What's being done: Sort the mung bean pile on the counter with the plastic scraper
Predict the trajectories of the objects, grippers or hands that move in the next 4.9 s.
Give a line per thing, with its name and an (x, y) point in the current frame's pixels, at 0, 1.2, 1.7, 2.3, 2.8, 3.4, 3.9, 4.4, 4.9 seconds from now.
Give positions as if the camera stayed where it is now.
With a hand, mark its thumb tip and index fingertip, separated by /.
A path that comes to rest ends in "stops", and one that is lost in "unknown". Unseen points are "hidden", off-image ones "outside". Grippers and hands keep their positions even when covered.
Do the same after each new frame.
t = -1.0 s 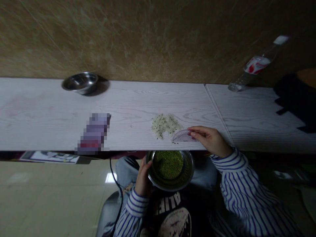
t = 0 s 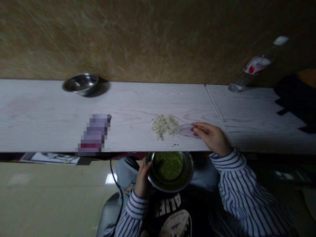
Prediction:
clear plastic scraper: (187, 130) (186, 135) (185, 138) (181, 146) (162, 138) (172, 129) (183, 126) (180, 133) (185, 141)
right hand: (192, 129)/(189, 125) (192, 133)/(189, 129) (191, 136)/(188, 132) (189, 144)/(184, 140) (171, 142)/(166, 135) (180, 132)/(174, 126) (191, 128)/(186, 123) (189, 134)/(183, 129) (195, 141)/(189, 137)

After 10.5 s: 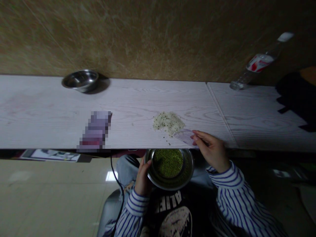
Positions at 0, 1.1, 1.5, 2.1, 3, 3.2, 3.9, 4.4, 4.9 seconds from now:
clear plastic scraper: (185, 137) (181, 139) (178, 138) (181, 141) (184, 138) (180, 138) (180, 137) (182, 133) (179, 133)
right hand: (194, 137)/(190, 132) (190, 139)/(186, 135) (186, 138)/(182, 133) (190, 141)/(186, 137) (192, 139)/(189, 134) (188, 138)/(185, 133) (189, 138)/(185, 132) (189, 134)/(186, 129) (187, 133)/(183, 129)

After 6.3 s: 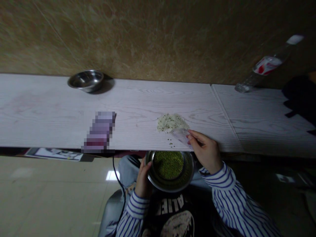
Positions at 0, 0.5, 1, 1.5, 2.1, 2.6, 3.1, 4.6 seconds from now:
clear plastic scraper: (181, 136) (178, 135) (179, 134) (177, 134) (179, 135) (179, 130) (173, 131) (172, 137)
right hand: (189, 137)/(185, 131) (186, 135)/(182, 130) (187, 134)/(182, 128) (186, 134)/(181, 129) (188, 135)/(183, 130) (185, 131)/(181, 126) (182, 131)/(176, 126) (183, 135)/(177, 131)

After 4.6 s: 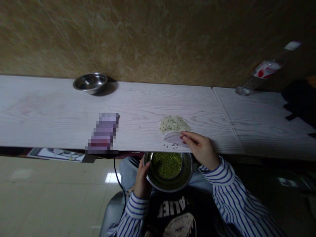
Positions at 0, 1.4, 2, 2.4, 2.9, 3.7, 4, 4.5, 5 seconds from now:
clear plastic scraper: (175, 138) (184, 144) (201, 141) (206, 140) (207, 131) (196, 136) (190, 131) (199, 120) (183, 120)
steel bowl of mung beans: (168, 170) (166, 177) (172, 175) (172, 175) (174, 171) (174, 171) (173, 171) stops
left hand: (149, 160)/(150, 152) (148, 171)/(148, 160) (152, 169)/(153, 159) (153, 169)/(153, 159) (156, 162)/(156, 154) (156, 161)/(156, 153) (155, 161)/(155, 153) (156, 160)/(156, 154) (152, 161)/(152, 153)
right hand: (185, 137)/(180, 132) (193, 143)/(189, 138) (209, 146)/(208, 137) (212, 142)/(210, 134) (211, 133)/(211, 127) (198, 135)/(196, 128) (192, 130)/(190, 123) (201, 119)/(199, 114) (184, 118)/(180, 113)

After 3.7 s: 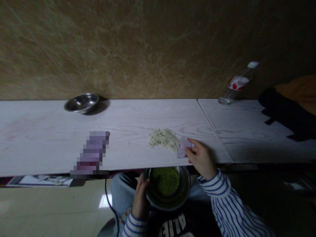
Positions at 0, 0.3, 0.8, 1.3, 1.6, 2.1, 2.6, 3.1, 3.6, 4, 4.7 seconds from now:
clear plastic scraper: (185, 147) (179, 143) (188, 131) (172, 132) (170, 133) (164, 137) (166, 140) (162, 146) (166, 154) (166, 154) (171, 155)
right hand: (186, 147)/(184, 140) (179, 143)/(178, 135) (189, 130)/(187, 125) (173, 130)/(169, 126) (172, 131)/(166, 127) (169, 135)/(161, 131) (171, 138)/(163, 134) (168, 144)/(159, 139) (175, 152)/(166, 147) (174, 152)/(165, 147) (176, 154)/(168, 149)

